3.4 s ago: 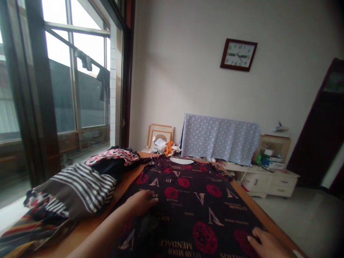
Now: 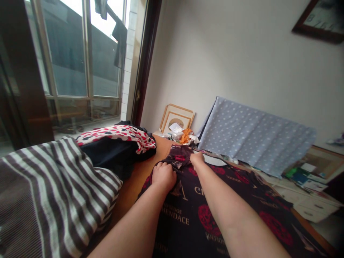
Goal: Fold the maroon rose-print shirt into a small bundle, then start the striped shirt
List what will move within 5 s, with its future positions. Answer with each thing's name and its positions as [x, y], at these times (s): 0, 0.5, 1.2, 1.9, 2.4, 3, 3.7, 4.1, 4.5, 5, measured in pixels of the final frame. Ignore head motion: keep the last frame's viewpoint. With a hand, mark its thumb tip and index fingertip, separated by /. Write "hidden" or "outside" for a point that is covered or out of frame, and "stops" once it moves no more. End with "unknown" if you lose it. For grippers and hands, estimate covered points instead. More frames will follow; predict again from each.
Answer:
maroon rose-print shirt: [226, 208] [224, 205] [221, 205] [221, 205] [217, 214] [210, 212] [217, 245] stops
left hand: [174, 171]/[172, 171] [155, 157]/[155, 154] [169, 166]/[168, 168] [173, 167]/[169, 166] [177, 172]/[174, 171] [179, 174]/[172, 172] [179, 189]/[169, 182] [171, 230]/[157, 208] outside/[143, 256] outside/[186, 238]
right hand: [189, 152]/[190, 150] [174, 162]/[173, 163] [168, 155]/[165, 154] [181, 153]/[179, 154] [204, 165]/[201, 166] [234, 204]/[234, 195] [299, 242]/[287, 230] outside outside outside

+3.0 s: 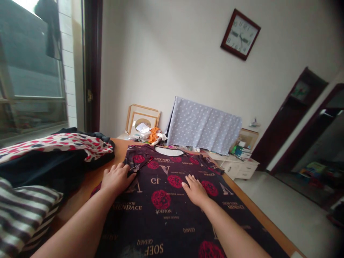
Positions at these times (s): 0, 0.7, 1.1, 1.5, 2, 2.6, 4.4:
maroon rose-print shirt: [169, 197] [173, 220] [173, 220] [173, 220] [173, 220] [176, 197] [176, 196]
left hand: [136, 173]/[130, 173] [132, 186]/[125, 183] [114, 220]/[106, 209] outside/[87, 253] [134, 244]/[133, 222] [189, 196]/[181, 185] [189, 197]/[181, 185]
right hand: [183, 184]/[186, 177] [215, 194]/[214, 190] [239, 222]/[235, 213] [250, 251]/[249, 231] [251, 230]/[247, 221] [229, 176]/[228, 180] [210, 159]/[209, 159]

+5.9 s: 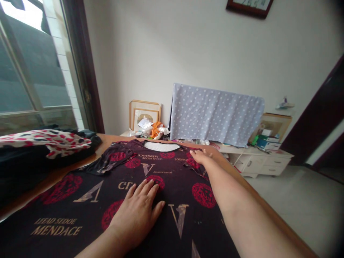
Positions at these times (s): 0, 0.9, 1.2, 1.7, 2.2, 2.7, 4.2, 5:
maroon rose-print shirt: hidden hidden [154, 205] [138, 222] [146, 201] [155, 196] [155, 205] [152, 214]
left hand: [165, 203]/[162, 186] [164, 203]/[161, 186] [163, 203]/[161, 187] [164, 208]/[157, 187] [126, 155]/[128, 160] [128, 155]/[125, 151] [129, 203]/[130, 190] [112, 232]/[116, 205]

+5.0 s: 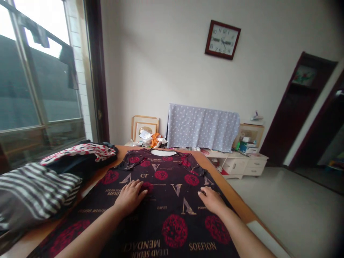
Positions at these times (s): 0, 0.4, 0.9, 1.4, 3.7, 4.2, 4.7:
maroon rose-print shirt: [159, 197] [159, 197] [159, 197] [159, 197] [161, 192] [158, 202] [161, 230]
left hand: [147, 191]/[144, 184] [111, 224]/[108, 208] [81, 243]/[79, 222] [80, 245]/[82, 223] [135, 151]/[134, 152] [115, 162]/[114, 160] [79, 214]/[82, 207]
right hand: [200, 193]/[200, 190] [201, 218]/[204, 207] [205, 219]/[207, 209] [211, 226]/[213, 212] unknown

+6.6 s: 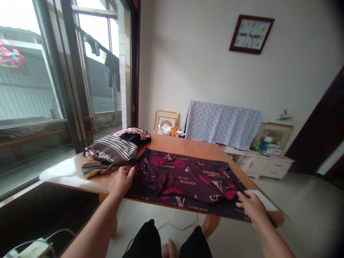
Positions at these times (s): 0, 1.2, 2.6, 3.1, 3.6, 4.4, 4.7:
maroon rose-print shirt: [183, 181] [182, 180] [182, 180] [181, 181] [181, 182] [191, 181] [191, 181]
left hand: [135, 169]/[130, 170] [148, 179]/[150, 175] [163, 175]/[159, 177] [163, 178]/[161, 176] [166, 158]/[165, 159] [173, 156]/[167, 152] [173, 156]/[167, 152]
right hand: [238, 192]/[244, 191] [241, 194]/[240, 187] [241, 189]/[238, 190] [244, 194]/[248, 199] [232, 165]/[229, 166] unknown

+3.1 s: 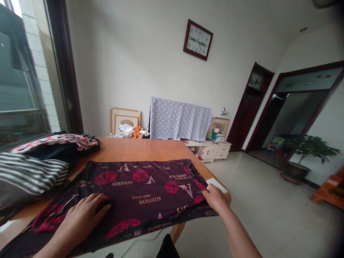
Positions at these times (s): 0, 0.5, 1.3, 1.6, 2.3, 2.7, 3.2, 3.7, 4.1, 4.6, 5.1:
maroon rose-print shirt: [142, 195] [143, 196] [156, 189] [156, 189] [156, 189] [156, 189] [156, 189] [156, 189] [156, 186] stops
left hand: [110, 207]/[109, 202] [115, 174]/[115, 175] [129, 166]/[122, 163] [130, 166]/[123, 162] [131, 167]/[125, 161] [130, 166]/[125, 162] [84, 172]/[85, 170] [85, 170]/[88, 167] [89, 169]/[96, 165] [97, 168]/[102, 167] [88, 165]/[95, 161]
right hand: [204, 190]/[207, 194] [192, 163]/[190, 164] unknown

